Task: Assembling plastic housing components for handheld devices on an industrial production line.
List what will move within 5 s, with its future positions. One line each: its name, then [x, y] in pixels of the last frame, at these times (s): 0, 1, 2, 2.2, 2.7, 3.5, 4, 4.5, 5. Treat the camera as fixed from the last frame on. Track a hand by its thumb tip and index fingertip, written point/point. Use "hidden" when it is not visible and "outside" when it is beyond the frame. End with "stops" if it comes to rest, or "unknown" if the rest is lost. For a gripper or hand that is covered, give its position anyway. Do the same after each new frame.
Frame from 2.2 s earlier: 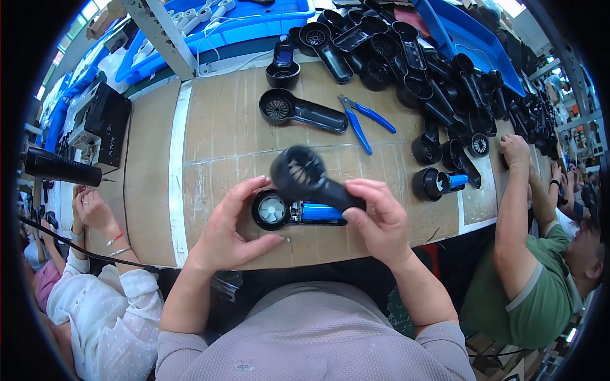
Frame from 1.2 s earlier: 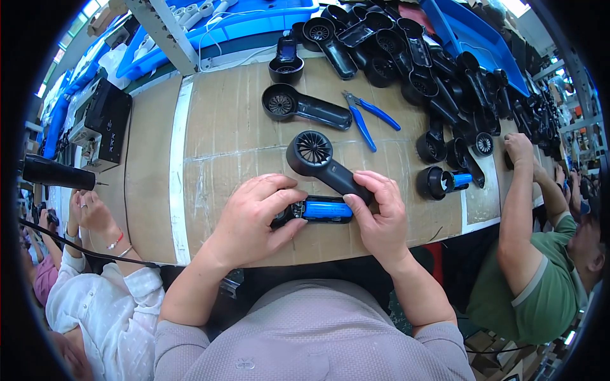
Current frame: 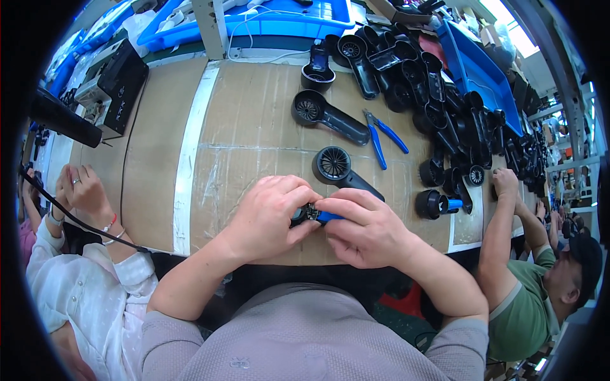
black fan cover shell with round grille: [347, 176] [346, 179] [343, 177] [343, 177] [343, 177] [338, 175] [343, 189] [313, 212] [309, 212]
left hand: [309, 221]/[315, 202] [306, 228]/[315, 205] [305, 226]/[314, 204] [304, 226]/[313, 204] [303, 225]/[312, 202] [305, 223]/[314, 202] [304, 229]/[316, 194] [285, 230]/[290, 175] [280, 233]/[284, 177]
right hand: [332, 237]/[328, 230] [361, 202]/[367, 179] [327, 218]/[324, 212] [326, 219]/[325, 213] [325, 221]/[325, 214] [359, 201]/[363, 179] [359, 219]/[365, 193] [343, 230]/[341, 206] [340, 230]/[335, 207]

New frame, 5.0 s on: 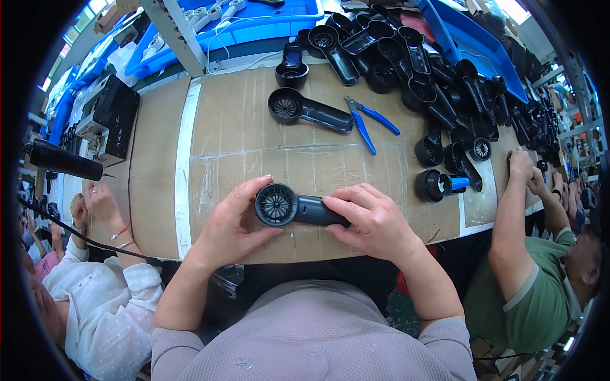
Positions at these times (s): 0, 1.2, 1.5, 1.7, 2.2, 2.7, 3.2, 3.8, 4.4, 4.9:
black fan cover shell with round grille: [300, 209] [303, 208] [302, 209] [301, 209] [301, 210] [298, 220] [296, 210] [310, 208] [323, 213] [300, 212]
black fan housing with blue battery: [298, 220] [301, 220] [300, 221] [300, 220] [301, 219] [298, 210] [297, 220] [312, 216] [321, 207] [300, 207]
left hand: [275, 232]/[270, 176] [279, 230]/[273, 179] [279, 232]/[274, 181] [279, 232]/[274, 183] [287, 218]/[263, 192] [296, 237]/[272, 202] [290, 228]/[270, 197] [304, 229]/[279, 193] [315, 233]/[294, 221] [298, 236]/[274, 190]
right hand: [335, 224]/[325, 200] [337, 223]/[327, 199] [337, 224]/[326, 200] [336, 225]/[325, 201] [334, 225]/[324, 204] [332, 230]/[328, 205] [327, 224]/[328, 203] [360, 166]/[347, 184] [401, 143]/[377, 177] [319, 212]/[317, 197]

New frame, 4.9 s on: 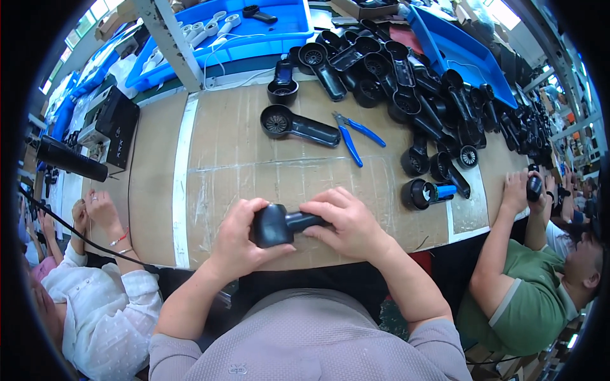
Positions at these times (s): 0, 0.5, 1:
black fan housing with blue battery: [291, 217] [290, 230] [291, 232]
left hand: [289, 245]/[266, 201] [278, 205]/[270, 214] [278, 211]/[273, 216]

